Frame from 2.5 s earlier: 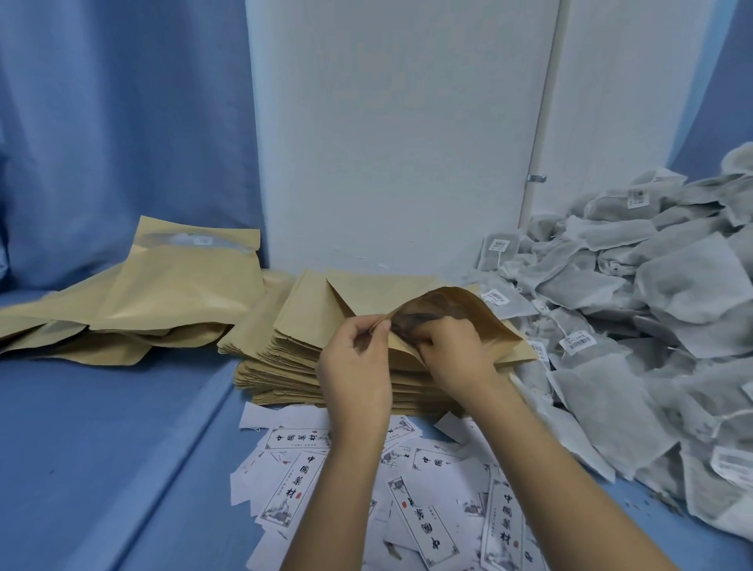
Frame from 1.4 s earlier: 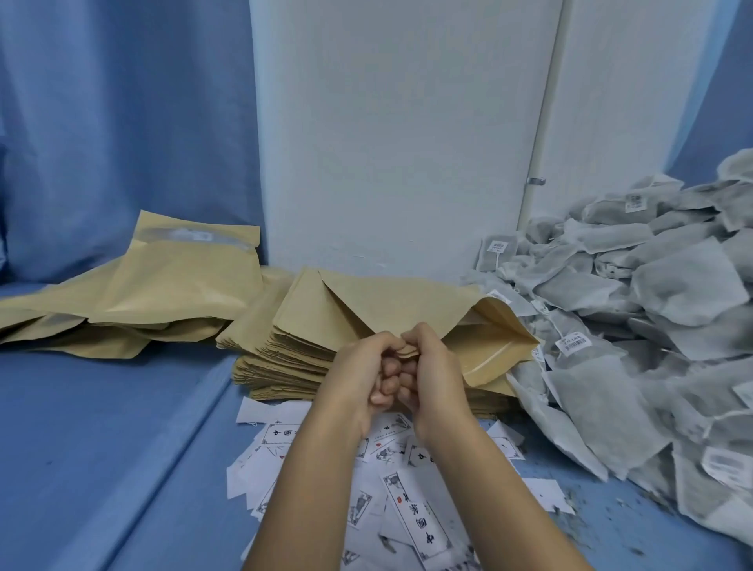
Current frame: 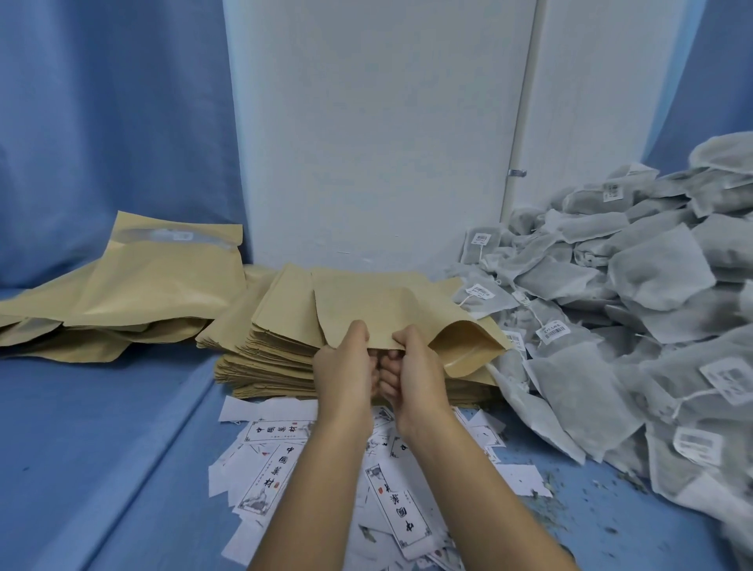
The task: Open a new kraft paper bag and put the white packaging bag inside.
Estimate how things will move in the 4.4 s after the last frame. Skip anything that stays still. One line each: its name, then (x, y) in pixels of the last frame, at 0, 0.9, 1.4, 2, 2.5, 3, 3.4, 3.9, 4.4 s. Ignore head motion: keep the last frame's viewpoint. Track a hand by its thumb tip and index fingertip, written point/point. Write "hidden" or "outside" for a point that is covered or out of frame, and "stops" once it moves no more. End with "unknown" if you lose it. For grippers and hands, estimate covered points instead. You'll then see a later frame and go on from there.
kraft paper bag: (394, 312) (370, 313) (340, 306) (322, 300) (319, 298) (333, 304) (348, 307) (363, 310) (365, 312)
left hand: (364, 336)/(365, 348) (365, 333)/(366, 349) (375, 340)/(375, 356) (365, 336)/(363, 350) (366, 336)/(367, 359) (354, 332)/(361, 355) (360, 334)/(367, 357) (343, 334)/(352, 357) (285, 330)/(313, 344)
right hand: (394, 337)/(399, 355) (391, 343)/(405, 356) (393, 348)/(404, 363) (389, 348)/(401, 355) (380, 349)/(391, 363) (396, 345)/(409, 360) (392, 348)/(405, 362) (411, 349)/(424, 359) (412, 353)/(424, 359)

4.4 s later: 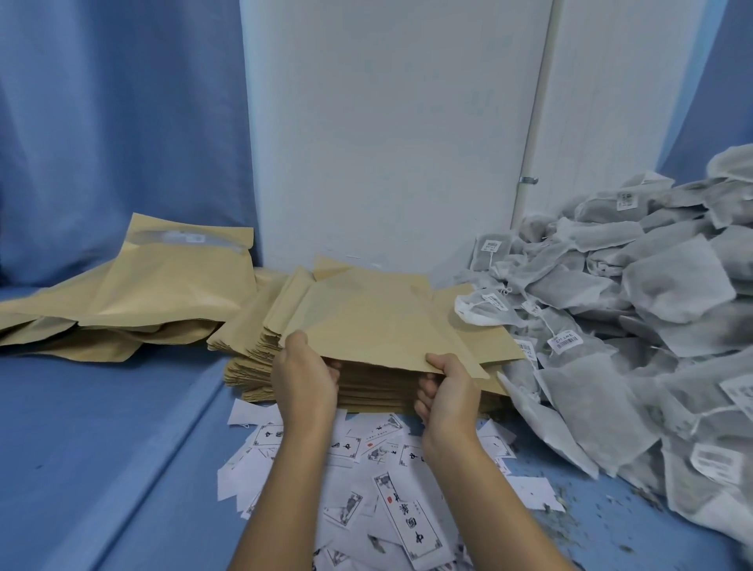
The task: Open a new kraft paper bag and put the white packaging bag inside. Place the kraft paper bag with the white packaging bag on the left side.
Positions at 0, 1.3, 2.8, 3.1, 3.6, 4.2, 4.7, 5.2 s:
kraft paper bag: (376, 318) (117, 245) outside stops
filled kraft bag with clear window: (177, 274) (177, 274) (199, 264) (193, 262) (150, 269) (164, 272) stops
left hand: (297, 335)/(324, 349) (185, 255)/(218, 270) (135, 290)/(134, 284) (119, 297)/(126, 286) (118, 315)/(123, 302) (182, 296)/(181, 271) (264, 332)/(276, 328) (288, 312)/(310, 323)
right hand: (423, 360)/(435, 366) (232, 262)/(241, 266) (199, 278)/(246, 275) (209, 287)/(238, 280) (196, 294)/(208, 275) (199, 279)/(198, 252) (314, 366)/(332, 355) (347, 379)/(334, 375)

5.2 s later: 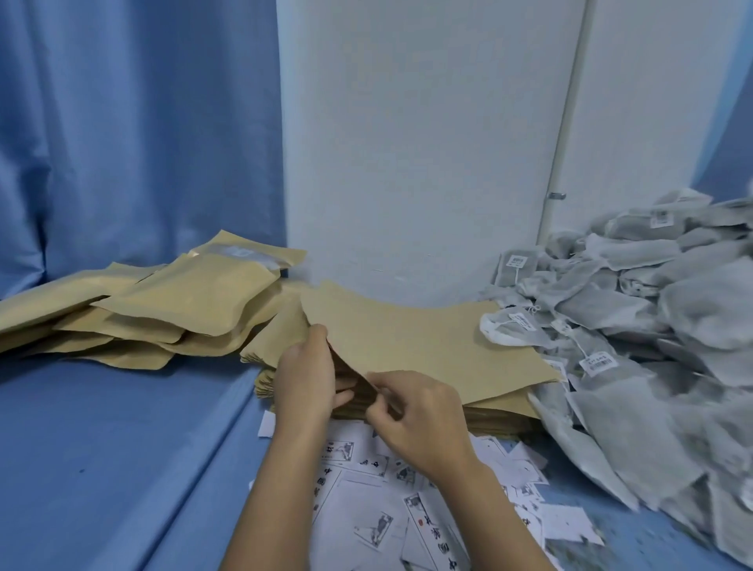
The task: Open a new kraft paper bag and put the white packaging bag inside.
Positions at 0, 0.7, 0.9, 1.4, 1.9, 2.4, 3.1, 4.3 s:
kraft paper bag: (424, 344) (426, 262) (439, 326) (419, 326) (419, 326) (409, 328) (401, 331) (373, 327)
left hand: (321, 328)/(341, 339) (389, 341)/(428, 298) (414, 364)/(448, 325) (412, 365)/(430, 355) (403, 365)/(417, 348) (394, 346)/(404, 339) (339, 360)/(348, 319) (332, 348)/(334, 321)
right hand: (379, 397)/(365, 392) (417, 342)/(397, 322) (440, 339)/(417, 343) (417, 377)/(412, 371) (403, 375)/(395, 373) (409, 381)/(418, 377) (455, 360)/(454, 353) (433, 370)/(404, 329)

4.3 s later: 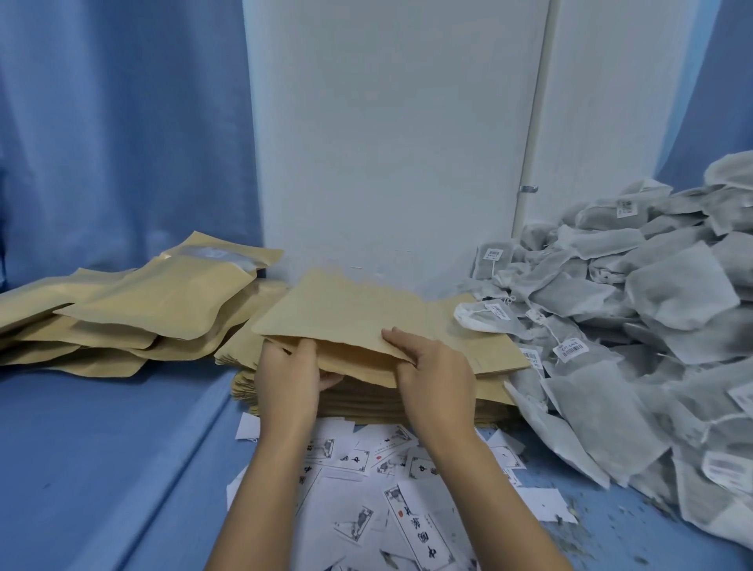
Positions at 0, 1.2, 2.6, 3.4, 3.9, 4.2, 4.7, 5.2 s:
kraft paper bag: (353, 324) (378, 332) (483, 321) (482, 331) (465, 322) (464, 326) (445, 310) (436, 309)
bunch of white sachets: (593, 423) (593, 423) (608, 373) (579, 391) (553, 403) (543, 398) (570, 356) (536, 409)
left hand: (308, 345)/(309, 318) (336, 317)/(344, 302) (410, 312)/(412, 296) (415, 318)/(421, 301) (395, 310)/(394, 297) (397, 313)/(396, 299) (372, 304)/(374, 289) (399, 317)/(405, 313)
right hand: (410, 363)/(380, 324) (475, 321)/(451, 307) (622, 366)/(673, 345) (587, 390)/(627, 369) (547, 409)/(545, 381) (528, 478)/(529, 379) (572, 335)/(564, 323) (531, 367)/(488, 342)

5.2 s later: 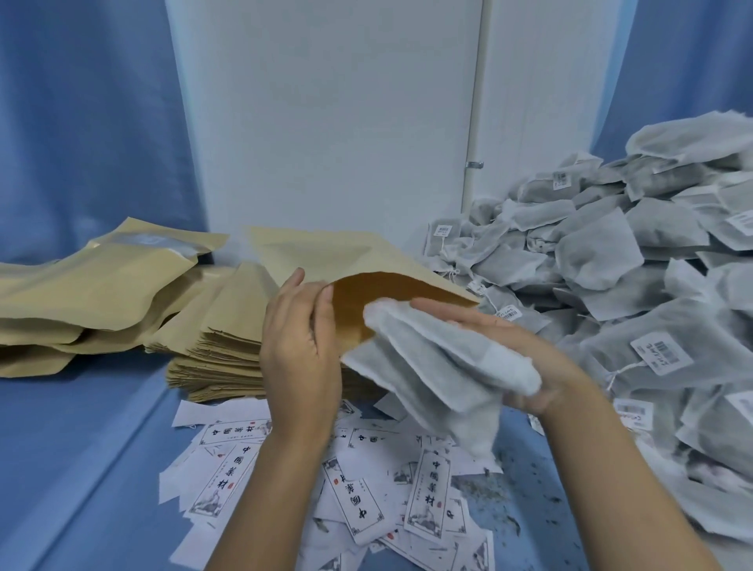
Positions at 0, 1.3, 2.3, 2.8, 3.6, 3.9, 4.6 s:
kraft paper bag: (359, 280) (362, 296) (372, 301) (392, 301) (409, 296) (411, 290) (398, 277)
bunch of white sachets: (441, 367) (372, 316) (367, 296) (376, 286) (394, 282) (398, 275) (387, 258)
bunch of white sachets: (515, 318) (515, 318) (515, 318) (505, 329) (496, 320) (489, 317) (498, 290)
left hand: (320, 290)/(330, 287) (356, 301)/(361, 302) (322, 298)/(333, 291) (322, 293)/(332, 282) (332, 285)/(343, 279) (337, 278)/(347, 284) (319, 269)/(329, 269)
right hand: (443, 330)/(408, 309) (386, 309)/(369, 317) (410, 292)/(397, 301) (478, 355)/(480, 347) (494, 322)/(510, 309) (489, 324)/(507, 311) (500, 293)/(513, 261)

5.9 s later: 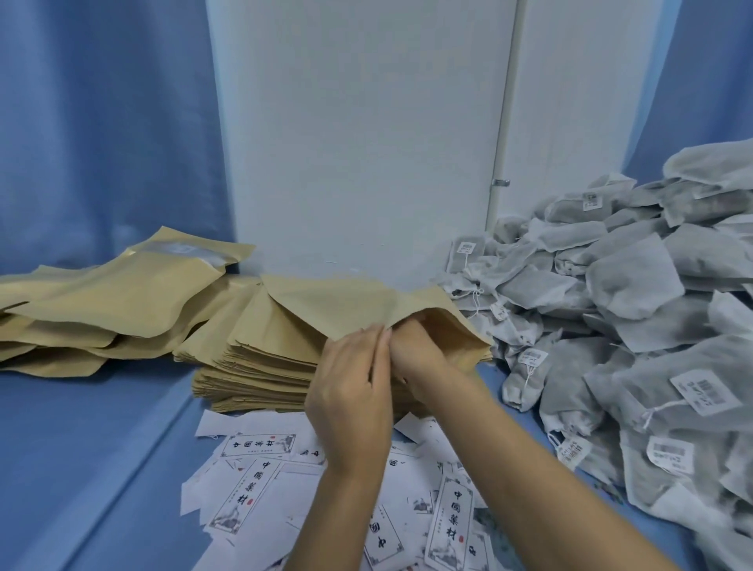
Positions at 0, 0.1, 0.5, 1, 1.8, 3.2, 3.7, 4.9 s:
kraft paper bag: (381, 312) (377, 313) (386, 320) (386, 323) (386, 330) (377, 320) (383, 325) (382, 330)

